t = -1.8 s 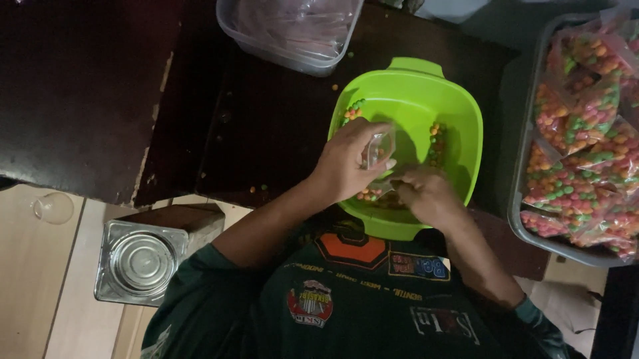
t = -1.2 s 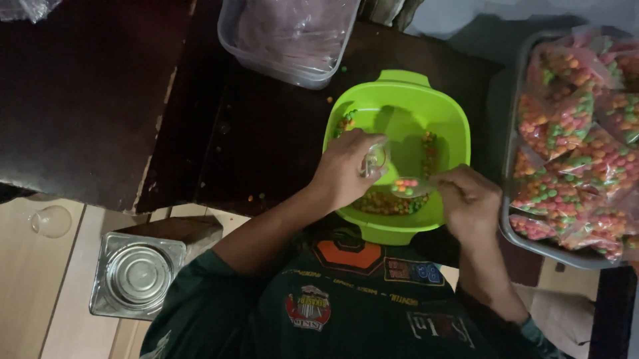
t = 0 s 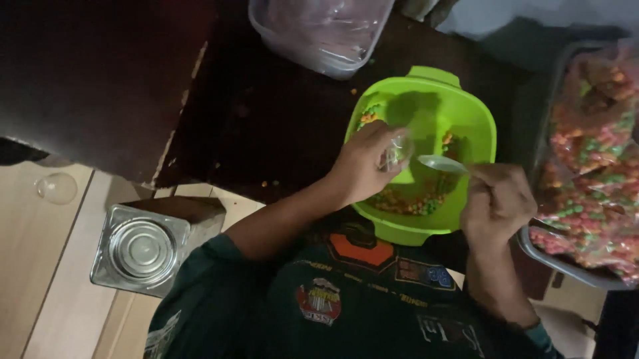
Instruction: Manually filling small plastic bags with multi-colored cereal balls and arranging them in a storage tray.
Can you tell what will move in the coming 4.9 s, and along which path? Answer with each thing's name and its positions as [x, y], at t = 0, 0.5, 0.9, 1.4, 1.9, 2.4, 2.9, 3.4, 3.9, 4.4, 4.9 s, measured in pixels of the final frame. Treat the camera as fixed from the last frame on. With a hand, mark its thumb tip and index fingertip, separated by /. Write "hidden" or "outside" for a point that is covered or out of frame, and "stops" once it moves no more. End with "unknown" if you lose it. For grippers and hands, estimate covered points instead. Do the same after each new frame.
clear plastic spoon: [445, 165] [423, 184] [408, 196] [423, 167] [409, 164] [430, 163] [397, 201] [396, 200] [429, 164] [412, 165] [423, 171]
small clear zip bag with cereal balls: [395, 154] [399, 159] [395, 153] [398, 166] [397, 165] [394, 157] [396, 158] [395, 158] [394, 164] [396, 163] [391, 154]
left hand: [406, 160]/[408, 132] [401, 166]/[409, 135] [395, 164]/[406, 133] [403, 178]/[412, 147] [408, 182]/[408, 146] [401, 172]/[406, 138] [402, 174]/[409, 141] [400, 172]/[409, 140] [400, 181]/[403, 148] [403, 176]/[407, 140] [398, 165]/[402, 130]
right hand: [483, 177]/[471, 168] [416, 198]/[392, 183] [435, 189]/[421, 186] [462, 171]/[449, 161] [433, 173]/[414, 172] [461, 175]/[450, 170] [410, 194]/[410, 207] [419, 190]/[410, 189] [457, 171]/[447, 163] [428, 175]/[420, 173] [452, 183]/[443, 178]

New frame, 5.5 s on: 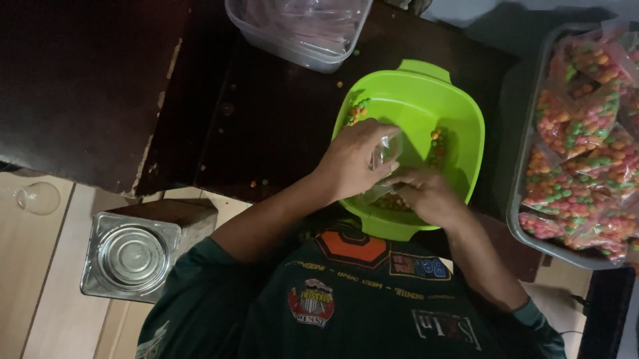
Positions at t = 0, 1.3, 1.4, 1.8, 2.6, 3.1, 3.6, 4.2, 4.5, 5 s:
clear plastic spoon: [382, 189] [401, 158] [399, 158] [439, 157] [385, 194] [413, 188] [404, 153] [398, 158] [417, 158] [405, 173]
left hand: [394, 161]/[398, 131] [396, 171]/[397, 138] [395, 169]/[398, 136] [393, 166]/[401, 138] [388, 168]/[398, 136] [389, 166]/[398, 131] [393, 168]/[395, 134] [394, 175]/[396, 134] [392, 159]/[393, 124] [392, 158]/[395, 124]
right hand: [393, 186]/[386, 184] [426, 164]/[413, 165] [420, 163]/[407, 164] [483, 179]/[470, 166] [406, 185]/[397, 182] [441, 180]/[429, 173] [444, 170]/[428, 165] [431, 162]/[414, 162] [449, 170]/[438, 167] [388, 198]/[391, 197]

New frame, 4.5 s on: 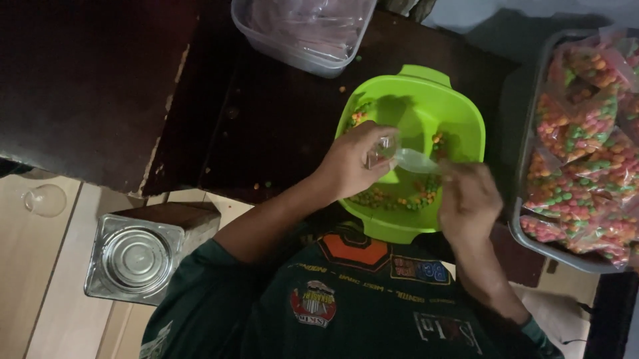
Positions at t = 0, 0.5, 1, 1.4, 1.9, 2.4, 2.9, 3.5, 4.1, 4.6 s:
clear plastic spoon: [418, 162] [407, 177] [395, 191] [422, 155] [399, 161] [428, 156] [412, 176] [397, 196] [406, 155] [403, 158]
left hand: [394, 162]/[394, 128] [394, 162]/[397, 127] [392, 164]/[399, 131] [397, 166]/[400, 133] [393, 169]/[396, 134] [393, 166]/[400, 130] [392, 153]/[394, 123] [393, 159]/[398, 126] [393, 175]/[394, 142] [396, 177]/[397, 142]
right hand: [451, 173]/[439, 170] [390, 202]/[393, 201] [421, 182]/[412, 178] [459, 158]/[442, 154] [422, 167]/[404, 166] [463, 172]/[450, 161] [410, 187]/[402, 187] [421, 187]/[409, 180] [433, 171]/[426, 171] [445, 170]/[436, 165]

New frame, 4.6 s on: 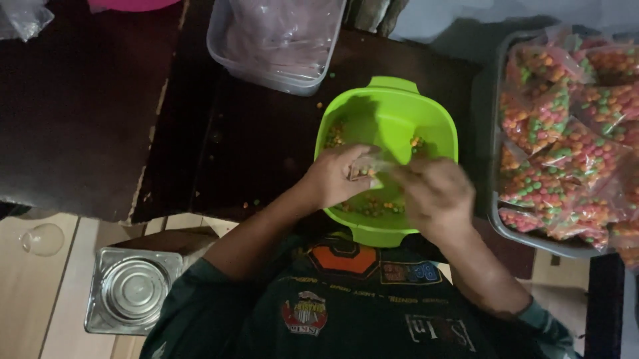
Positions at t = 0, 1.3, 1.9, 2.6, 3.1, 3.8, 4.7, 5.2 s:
clear plastic spoon: [379, 165] [404, 181] [382, 167] hidden hidden hidden hidden hidden
small clear zip bag with cereal balls: [363, 171] [362, 162] [366, 166] [380, 179] [378, 180] [383, 180] [376, 190] [378, 193]
left hand: [376, 183]/[374, 150] [369, 173]/[374, 138] [377, 188]/[377, 150] [388, 202]/[388, 172] [380, 178]/[385, 164] [386, 195]/[387, 170] [376, 174]/[377, 174] [380, 180]/[381, 176]
right hand: [420, 172]/[411, 168] [424, 177]/[415, 169] [414, 174]/[399, 175] [396, 176]/[399, 179] [397, 176]/[399, 181] [400, 178]/[399, 175] [390, 178]/[395, 177] [389, 179]/[394, 181]

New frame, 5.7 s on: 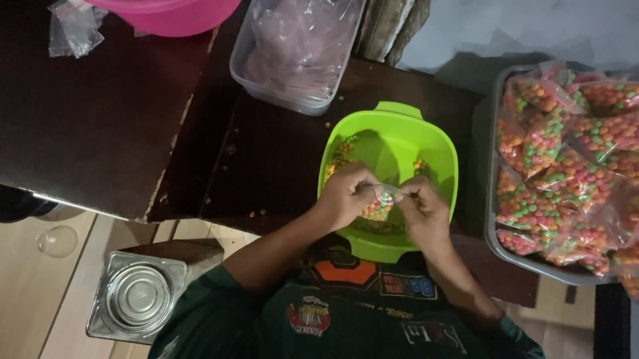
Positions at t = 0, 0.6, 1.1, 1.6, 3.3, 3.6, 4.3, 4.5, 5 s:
small clear zip bag with cereal balls: [378, 203] [378, 199] [380, 200] [381, 201] [612, 165] stops
small empty clear zip bag: hidden hidden hidden hidden hidden hidden hidden [306, 48] [388, 172]
left hand: [379, 187]/[377, 187] [373, 182]/[371, 183] [377, 186]/[374, 184] [374, 188]/[374, 188] [341, 167]/[341, 161] [331, 155]/[318, 133] [315, 74]/[318, 71] [303, 49]/[301, 52] [373, 173]/[375, 174]
right hand: [397, 193]/[401, 194] [403, 190]/[406, 193] [400, 192]/[403, 194] [398, 194]/[399, 199] [583, 167]/[610, 165] [404, 188]/[398, 181] [393, 187]/[386, 191] [395, 187]/[389, 187] [397, 181]/[403, 162]

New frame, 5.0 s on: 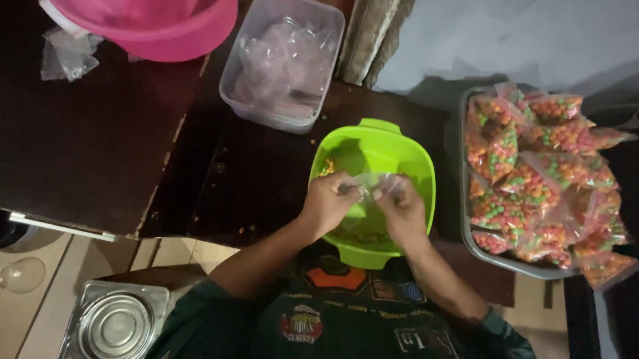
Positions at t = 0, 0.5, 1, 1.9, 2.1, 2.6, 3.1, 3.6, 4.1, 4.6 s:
small empty clear zip bag: [370, 185] [371, 201] [361, 217] [368, 210] [371, 218] [372, 202] [368, 201] [366, 206] [364, 210] [339, 163]
left hand: [357, 187]/[358, 188] [371, 200]/[367, 189] [365, 198]/[363, 200] [362, 196]/[355, 205] [365, 195]/[356, 206] [365, 188]/[360, 197] [369, 193]/[375, 184] [369, 203]/[384, 184] [363, 204]/[377, 184] [353, 170]/[343, 144]
right hand: [378, 193]/[383, 177] [380, 199]/[378, 191] [379, 204]/[378, 198] [383, 198]/[379, 200] [380, 199]/[379, 201] [382, 201]/[379, 203] [366, 213]/[362, 199] [361, 225]/[359, 213] [355, 223]/[358, 211] [375, 205]/[376, 192]

